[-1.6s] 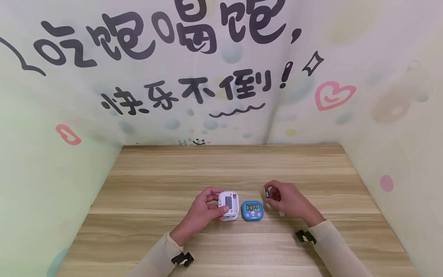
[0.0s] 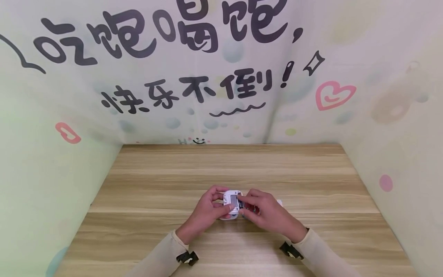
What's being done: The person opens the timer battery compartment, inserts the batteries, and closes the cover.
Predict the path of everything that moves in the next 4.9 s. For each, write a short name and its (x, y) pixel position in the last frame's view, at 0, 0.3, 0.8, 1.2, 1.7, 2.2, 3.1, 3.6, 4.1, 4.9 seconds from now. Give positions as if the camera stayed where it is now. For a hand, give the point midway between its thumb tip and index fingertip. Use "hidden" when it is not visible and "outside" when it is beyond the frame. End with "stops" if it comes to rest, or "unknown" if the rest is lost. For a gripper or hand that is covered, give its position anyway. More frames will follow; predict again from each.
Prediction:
white battery cover: (280, 202) (280, 202) (280, 202) (280, 202) (280, 202) (280, 202) (280, 202) (280, 206) (281, 204) (262, 204)
right hand: (237, 205) (238, 205) (238, 202) (238, 203) (239, 207) (242, 203) (272, 204) (275, 207) (276, 206) (260, 201)

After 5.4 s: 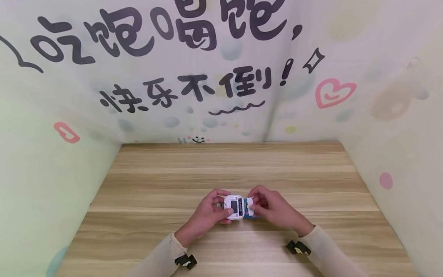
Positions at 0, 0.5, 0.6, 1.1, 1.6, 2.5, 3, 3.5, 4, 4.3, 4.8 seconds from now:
white digital timer with blue buttons: (234, 207) (236, 207) (235, 207) (236, 209) (236, 212) (236, 204) (238, 198) (235, 201) (233, 202) (233, 203) (226, 203)
white battery cover: (251, 206) (245, 207) (244, 207) (243, 209) (243, 211) (243, 204) hidden hidden hidden hidden hidden
right hand: (248, 203) (243, 204) (242, 203) (241, 205) (241, 210) (240, 204) (240, 199) (236, 203) (234, 204) (234, 204) (228, 205)

